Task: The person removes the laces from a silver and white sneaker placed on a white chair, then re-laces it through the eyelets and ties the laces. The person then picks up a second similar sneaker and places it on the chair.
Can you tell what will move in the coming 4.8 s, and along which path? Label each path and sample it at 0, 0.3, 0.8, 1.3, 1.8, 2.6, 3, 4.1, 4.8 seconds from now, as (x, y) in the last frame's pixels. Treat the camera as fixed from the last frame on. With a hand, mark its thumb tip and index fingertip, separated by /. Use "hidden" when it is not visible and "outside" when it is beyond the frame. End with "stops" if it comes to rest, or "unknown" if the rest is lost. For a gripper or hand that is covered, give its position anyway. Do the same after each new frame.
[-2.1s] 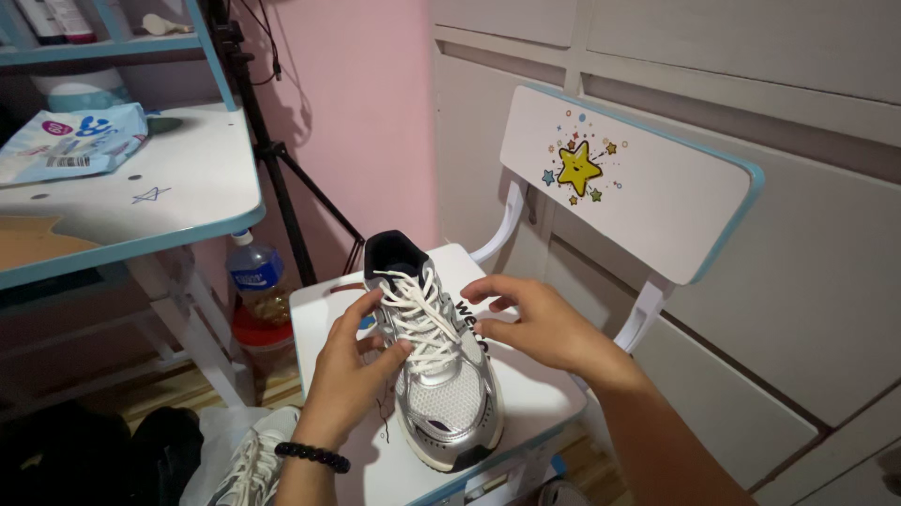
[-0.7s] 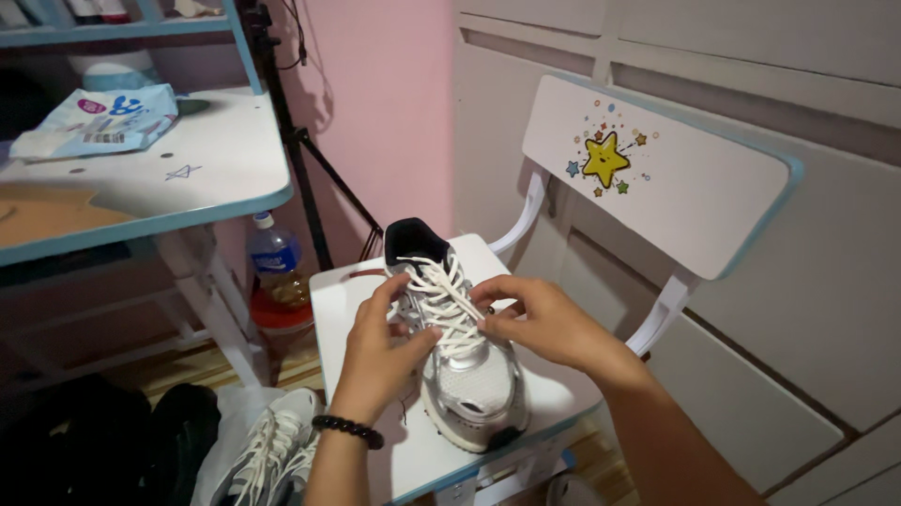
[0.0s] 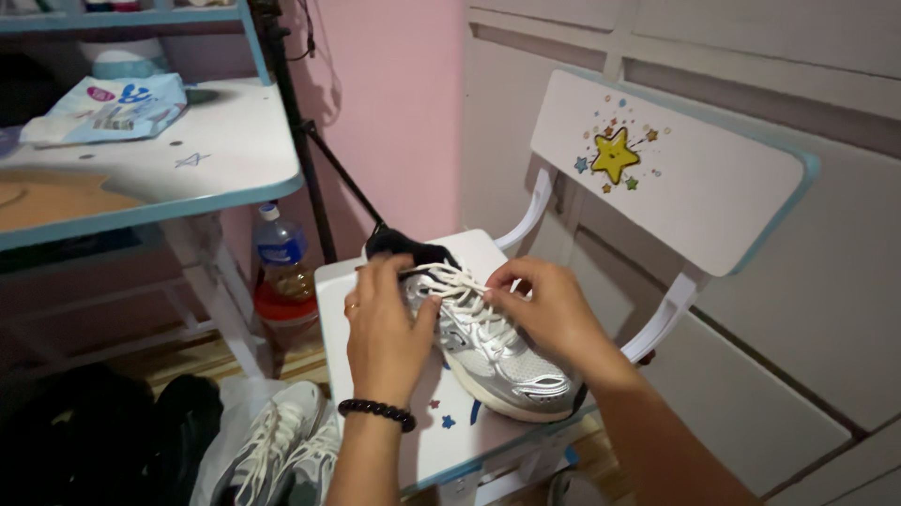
silver and white sneaker: (472, 335) (467, 339) (471, 344) (471, 344) (471, 344) (471, 344) (462, 340) (475, 338) (448, 355)
white shoelace: (465, 298) (478, 304) (481, 298) (487, 301) (477, 312) (478, 310) (462, 312) (466, 312) (448, 306)
left hand: (432, 303)/(404, 267) (456, 319)/(428, 314) (415, 275)/(407, 278) (394, 277)/(384, 279) (327, 269)/(327, 272) (400, 264)/(391, 253) (435, 304)/(439, 299) (450, 274)/(440, 277) (272, 224)/(295, 234)
right hand: (485, 295)/(488, 287) (507, 267)/(504, 269) (546, 242)/(538, 245) (632, 215)/(626, 213) (702, 188)/(704, 185) (497, 291)/(478, 267) (472, 295)/(484, 294) (464, 308)/(449, 280) (459, 310)/(450, 289)

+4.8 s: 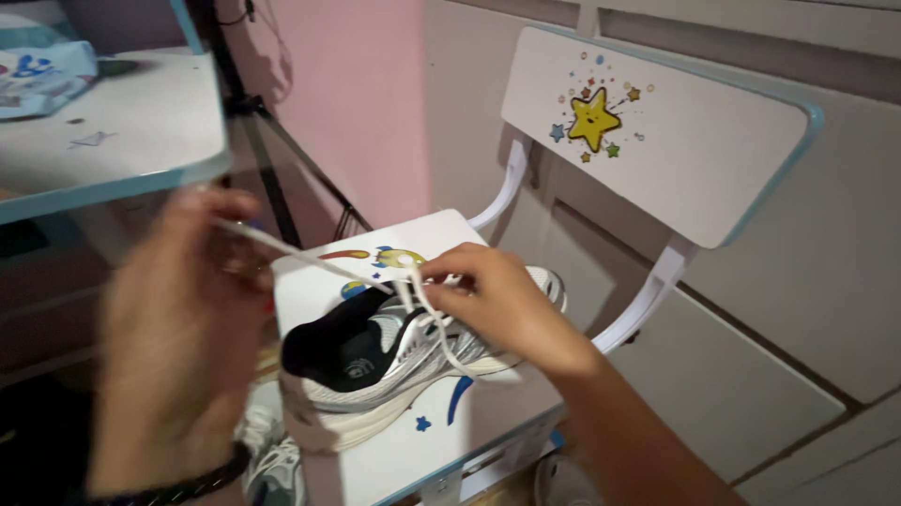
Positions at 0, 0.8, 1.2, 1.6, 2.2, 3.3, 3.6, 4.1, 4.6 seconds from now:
silver and white sneaker: (420, 344) (435, 339) (429, 314) (439, 220) (440, 266) stops
white shoelace: (412, 292) (448, 310) (454, 275) (465, 252) (461, 313) (455, 349) (460, 311) (450, 331) (447, 331)
left hand: (183, 208)/(216, 220) (412, 277)/(368, 322) (392, 247)/(415, 262) (387, 276)/(399, 277) (398, 286)/(403, 324) (417, 290)/(417, 267) (414, 286)/(412, 266) stops
right hand: (428, 295)/(417, 273) (465, 297)/(473, 286) (447, 286)/(466, 258) (470, 282)/(476, 279) (477, 288)/(472, 275) (436, 321)/(433, 300) (469, 270)/(466, 265) (446, 295)/(449, 274) (450, 292)/(447, 291)

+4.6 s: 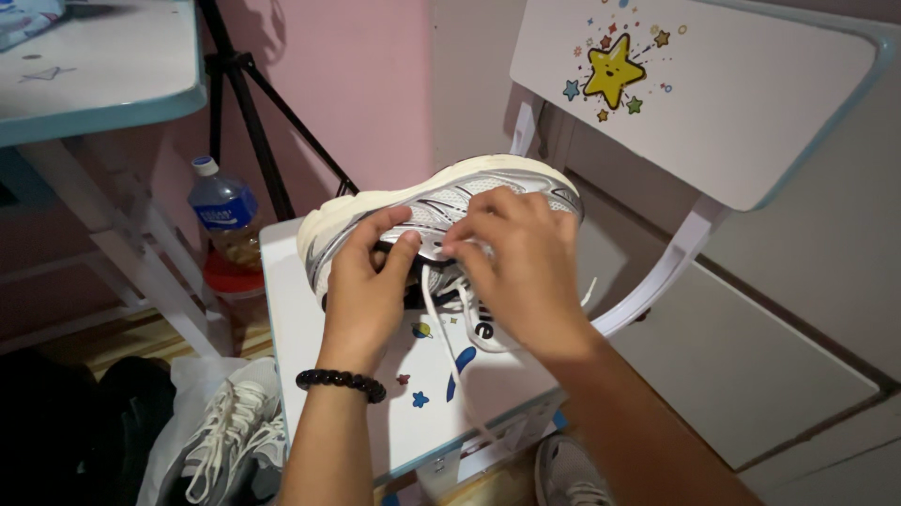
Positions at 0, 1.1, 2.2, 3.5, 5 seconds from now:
white shoelace: (448, 292) (484, 252) (470, 276) (478, 237) (475, 256)
left hand: (414, 237)/(410, 217) (411, 238)/(412, 219) (416, 243)/(419, 228) (420, 250)/(424, 223) (408, 261)/(400, 222)
right hand: (452, 248)/(449, 247) (570, 209)/(572, 199) (481, 249)/(492, 246) (437, 274)/(437, 266) (461, 293)/(447, 288)

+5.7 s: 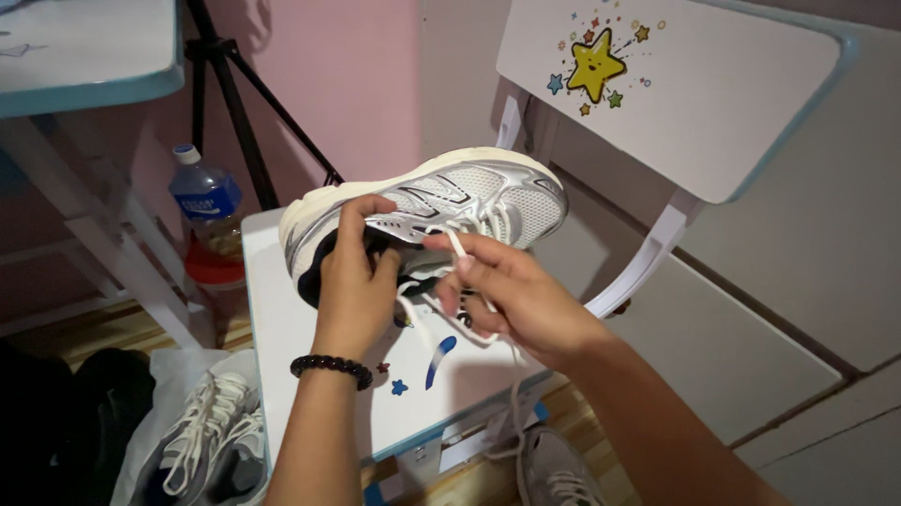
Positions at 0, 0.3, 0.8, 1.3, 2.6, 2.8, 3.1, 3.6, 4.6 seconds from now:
white shoelace: (469, 246) (466, 239) (471, 230) (477, 250) (470, 261) (470, 258) (466, 254) (474, 250) (446, 276)
left hand: (392, 252)/(385, 205) (392, 252)/(385, 206) (390, 253)/(386, 209) (394, 253)/(391, 203) (398, 252)/(386, 203) (398, 251)/(386, 204) (399, 248)/(387, 202) (407, 250)/(390, 191) (414, 239)/(402, 214)
right hand: (458, 264)/(424, 244) (453, 275)/(437, 194) (448, 267)/(425, 191) (464, 280)/(466, 271) (492, 386)/(513, 376) (463, 370)/(481, 335) (410, 316)/(436, 318) (471, 303)/(496, 296) (444, 271)/(448, 268)

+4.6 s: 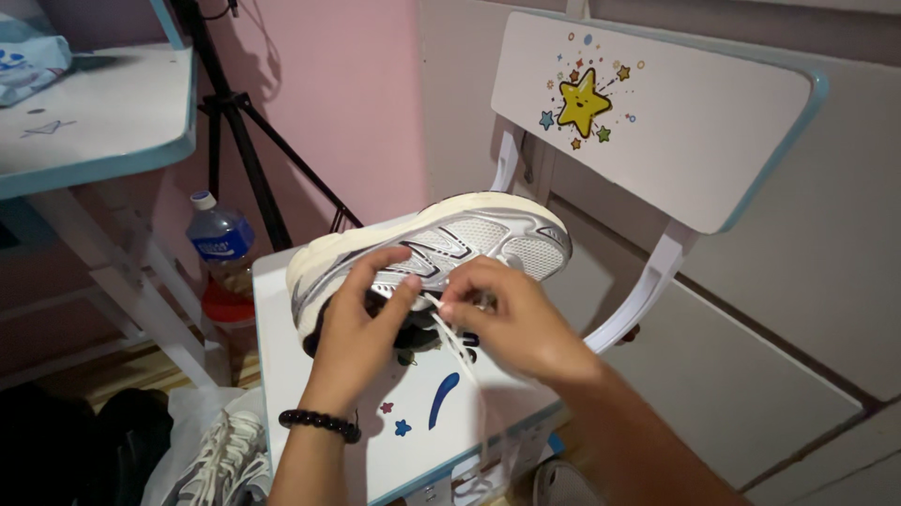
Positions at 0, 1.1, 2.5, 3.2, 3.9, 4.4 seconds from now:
white shoelace: (448, 320) (452, 322) (446, 357) (447, 325) (452, 323) (457, 320)
left hand: (416, 284)/(405, 260) (415, 277)/(401, 250) (411, 274)/(397, 249) (409, 277)/(393, 253) (402, 272)/(388, 248) (408, 267)/(391, 243)
right hand: (446, 314)/(451, 311) (436, 309)/(442, 305) (413, 306)/(435, 317) (457, 343)/(472, 359) (454, 385)/(487, 393) (548, 467)/(556, 464)

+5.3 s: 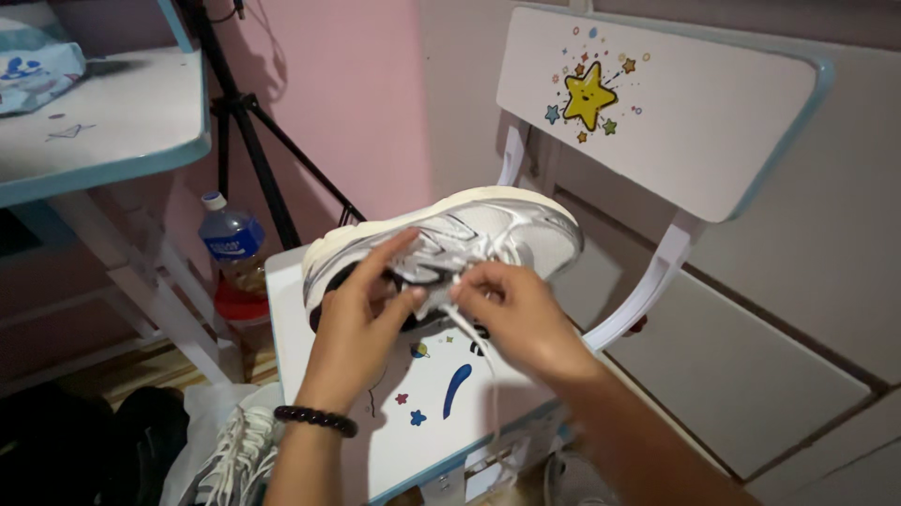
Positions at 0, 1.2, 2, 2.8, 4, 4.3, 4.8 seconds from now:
silver and white sneaker: (442, 257) (459, 264) (450, 274) (439, 278) (442, 280) (438, 282) (449, 286)
white shoelace: (467, 281) (463, 272) (478, 232) (440, 241) (466, 261) (482, 272) (489, 272)
left hand: (424, 299)/(416, 233) (421, 259)/(410, 210) (421, 253)/(418, 217) (421, 255)/(424, 242) (421, 260)/(425, 245) (416, 252)/(421, 242) (427, 276)/(428, 236)
right hand: (454, 294)/(457, 303) (479, 237)/(449, 243) (483, 265)/(517, 170) (435, 289)/(444, 254) (434, 297)/(453, 318) (440, 400)/(472, 399) (507, 286)/(512, 257)

